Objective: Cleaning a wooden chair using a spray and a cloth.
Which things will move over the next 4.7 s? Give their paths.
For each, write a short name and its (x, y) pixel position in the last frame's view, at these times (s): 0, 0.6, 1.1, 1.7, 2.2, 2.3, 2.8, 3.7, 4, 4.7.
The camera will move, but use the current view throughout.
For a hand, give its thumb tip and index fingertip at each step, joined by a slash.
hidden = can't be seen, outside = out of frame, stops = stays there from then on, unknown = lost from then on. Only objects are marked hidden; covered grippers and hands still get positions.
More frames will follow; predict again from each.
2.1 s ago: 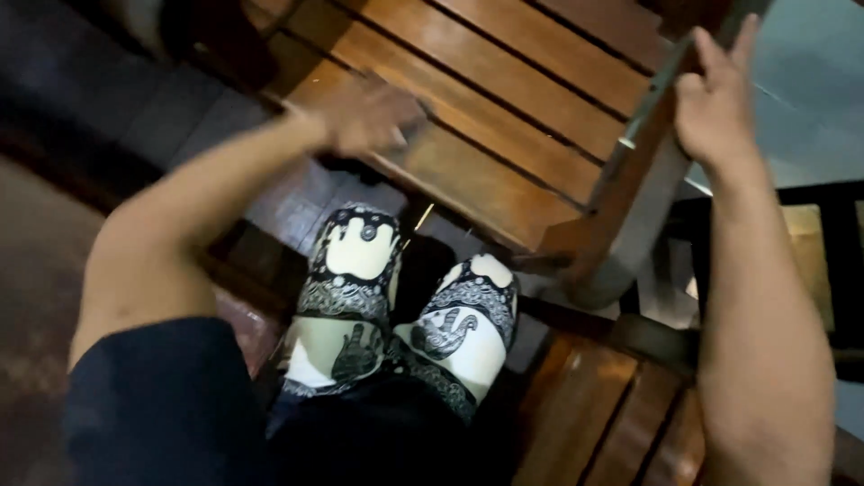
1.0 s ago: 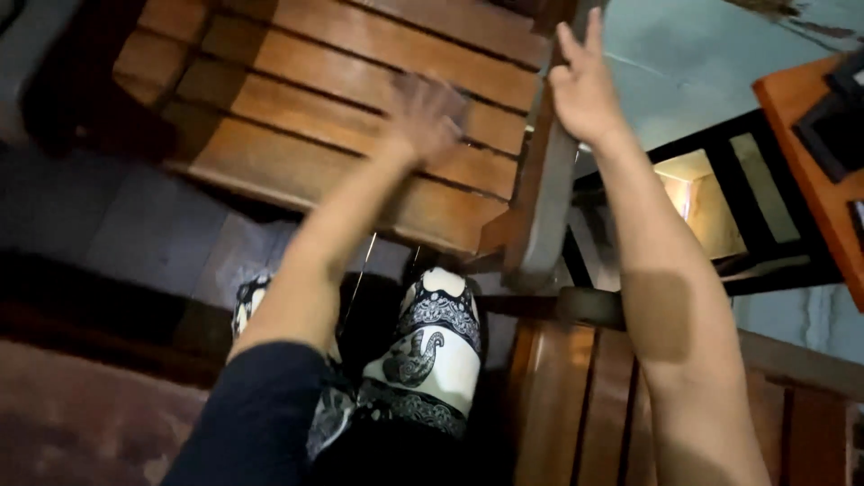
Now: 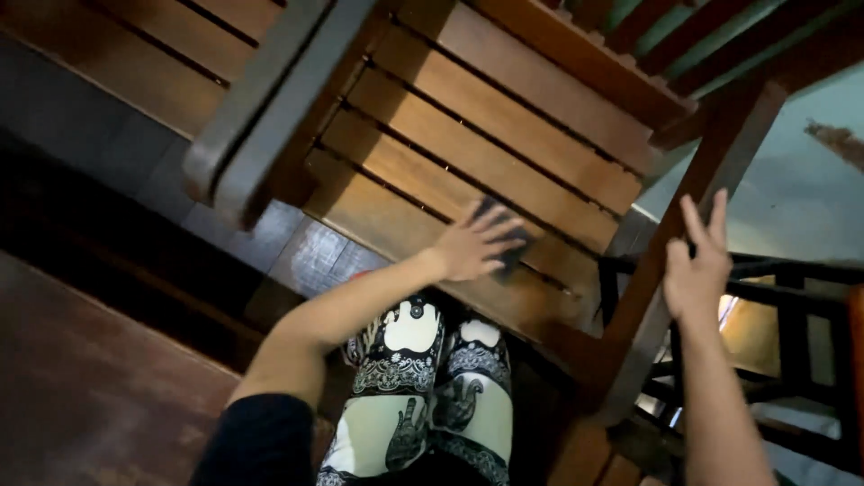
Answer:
dark square cloth: (499, 236) (414, 138) (329, 109) (434, 66) (474, 145) (504, 126) (425, 173) (410, 141) (510, 178) (454, 165)
left hand: (499, 261)/(517, 234) (312, 110)/(320, 68) (254, 61)/(252, 19) (260, 55)/(254, 10) (283, 65)/(277, 19) (290, 65)/(284, 19) (304, 74)/(304, 36) (308, 76)/(308, 40) (305, 73)/(304, 41) (308, 96)/(311, 60)
right hand: (678, 246)/(684, 200) (500, 174)/(534, 154) (333, 155)/(339, 119) (422, 102)/(449, 73) (458, 170)/(469, 148) (483, 146)/(502, 124) (400, 201)/(402, 169) (383, 172)/(380, 144) (476, 191)/(491, 169) (425, 189)/(432, 162)

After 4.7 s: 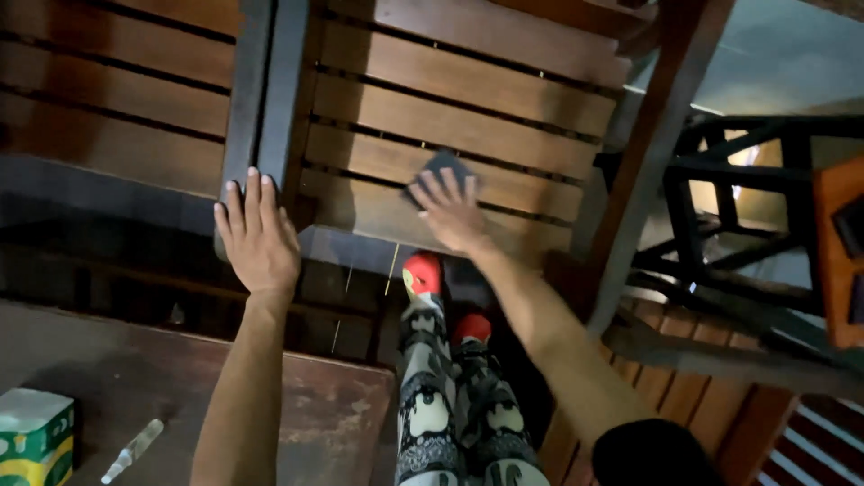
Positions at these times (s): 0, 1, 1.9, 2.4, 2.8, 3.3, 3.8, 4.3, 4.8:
dark square cloth: (440, 185) (453, 167) (512, 181) (588, 210) (529, 157) (527, 219) (598, 226) (601, 185) (525, 187)
left hand: (280, 209)/(266, 178) (398, 189)/(391, 154) (511, 204)/(514, 175) (591, 243)/(609, 217) (549, 182)/(547, 147) (535, 245)/(554, 213) (599, 251)/(622, 225) (611, 206)/(625, 174) (537, 217)/(556, 188)
right hand: (422, 213)/(416, 181) (439, 210)/(429, 171) (698, 222)/(760, 188) (697, 245)/(731, 218) (716, 247)/(738, 227) (718, 235)/(737, 224) (738, 241)/(734, 228) (739, 249)/(738, 238) (743, 249)/(743, 235)

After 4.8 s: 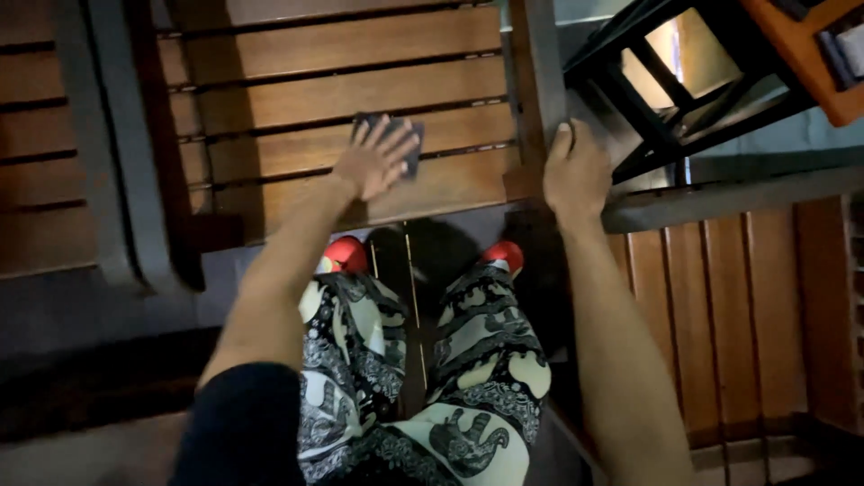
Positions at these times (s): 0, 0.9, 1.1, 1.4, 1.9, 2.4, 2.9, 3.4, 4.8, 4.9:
dark square cloth: (387, 144) (416, 117) (471, 144) (412, 176) (469, 158) (455, 120) (401, 184) (444, 174) (425, 138) (438, 161)
left hand: (408, 170)/(419, 140) (445, 138)/(446, 108) (482, 167)/(493, 139) (424, 203)/(440, 179) (476, 188)/(492, 162) (477, 148)/(483, 116) (417, 206)/(429, 180) (460, 201)/(472, 172) (448, 163)/(444, 128) (453, 189)/(454, 156)
right hand: (564, 128)/(570, 120) (528, 128)/(545, 76) (524, 128)/(538, 81) (544, 114)/(552, 78) (562, 129)/(557, 106) (559, 125)/(554, 112) (569, 142)/(564, 132) (564, 138)/(569, 147) (551, 137)/(592, 101) (546, 140)/(583, 104)

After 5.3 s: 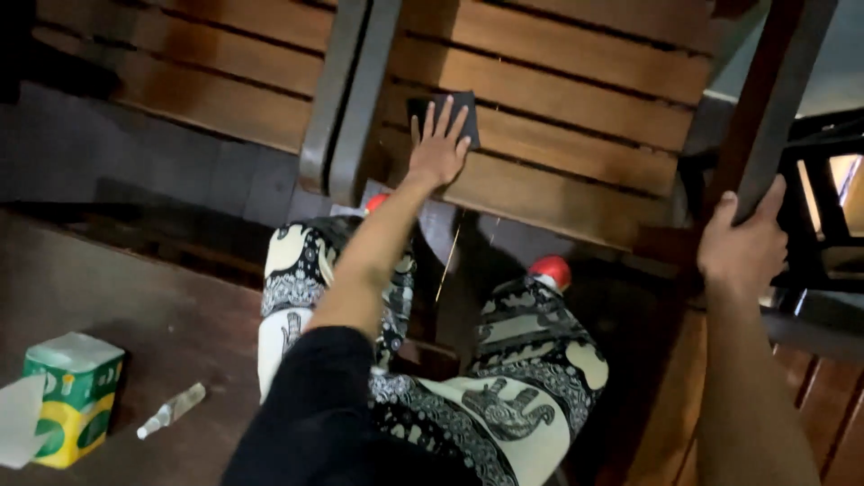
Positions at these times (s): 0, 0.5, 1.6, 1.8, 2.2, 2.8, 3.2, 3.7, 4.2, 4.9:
dark square cloth: (443, 123) (433, 149) (471, 167) (436, 156) (528, 173) (453, 117) (424, 128) (472, 168) (519, 155) (570, 157)
left hand: (472, 148)/(471, 115) (459, 169)/(458, 138) (485, 186)/(490, 155) (454, 177)/(457, 143) (536, 200)/(545, 170) (474, 141)/(478, 107) (446, 150)/(449, 118) (483, 189)/(494, 161) (526, 180)/(539, 154) (578, 183)/(593, 156)
right hand: (727, 195)/(785, 173) (730, 197)/(785, 176) (708, 181)/(759, 160) (712, 177)/(764, 159) (708, 170)/(756, 148) (707, 182)/(757, 161) (716, 177)/(767, 158) (726, 179)/(776, 159) (706, 167)/(757, 144) (734, 170)/(788, 151)

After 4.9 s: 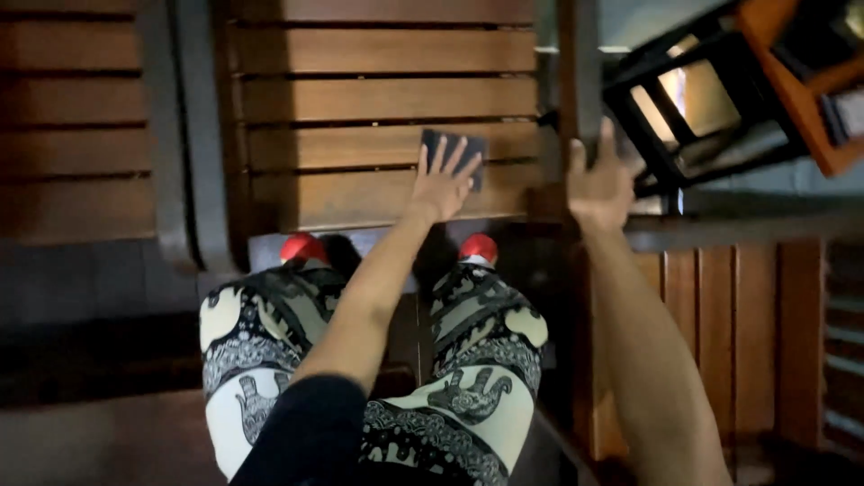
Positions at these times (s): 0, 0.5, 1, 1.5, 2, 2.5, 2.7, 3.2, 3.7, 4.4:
dark square cloth: (452, 159) (355, 127) (445, 193) (514, 158) (490, 172) (355, 133) (447, 117) (435, 181) (481, 175) (484, 144)
left hand: (466, 181)/(473, 153) (389, 143)/(381, 111) (451, 224)/(470, 200) (518, 187)/(532, 171) (495, 199)/(507, 173) (387, 149)/(386, 120) (464, 141)/(473, 113) (437, 206)/(461, 191) (484, 204)/(502, 184) (493, 176)/(506, 153)
right hand: (576, 144)/(615, 117) (592, 138)/(623, 115) (598, 137)/(619, 116) (590, 140)/(611, 117) (593, 136)/(611, 116) (593, 141)/(614, 121) (577, 141)/(599, 119) (563, 143)/(586, 120) (565, 142)/(587, 121) (546, 134)/(567, 114)

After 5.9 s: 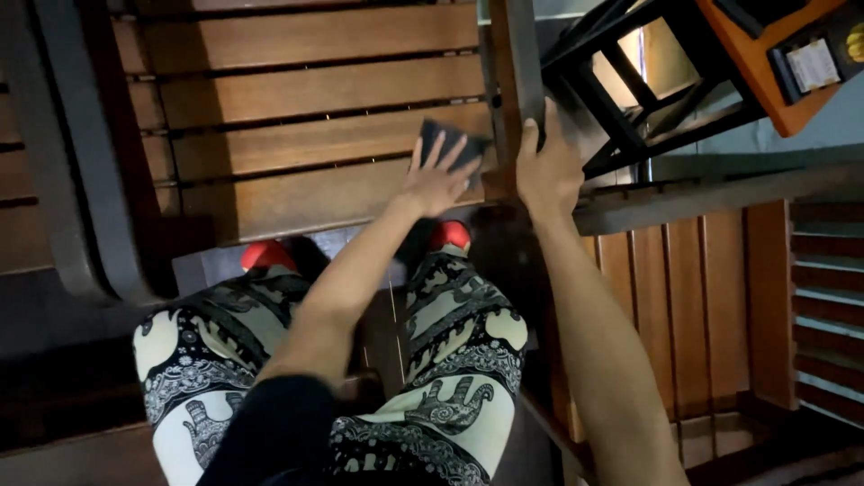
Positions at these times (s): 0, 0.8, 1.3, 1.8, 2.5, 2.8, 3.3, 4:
dark square cloth: (450, 154) (415, 175) (365, 165) (311, 147) (260, 124) (250, 214) (210, 123) (224, 152)
left hand: (464, 186)/(475, 160) (430, 209)/(443, 182) (105, 148)/(41, 94) (87, 155)/(16, 92) (47, 151)/(17, 105) (43, 157)/(22, 110) (40, 164)/(24, 119) (43, 160)/(29, 116)
right hand: (532, 122)/(550, 96) (537, 122)/(557, 99) (338, 185)/(350, 141) (283, 168)/(292, 130) (247, 150)/(246, 109) (244, 238)/(233, 198) (189, 154)/(199, 109) (209, 181)/(200, 152)

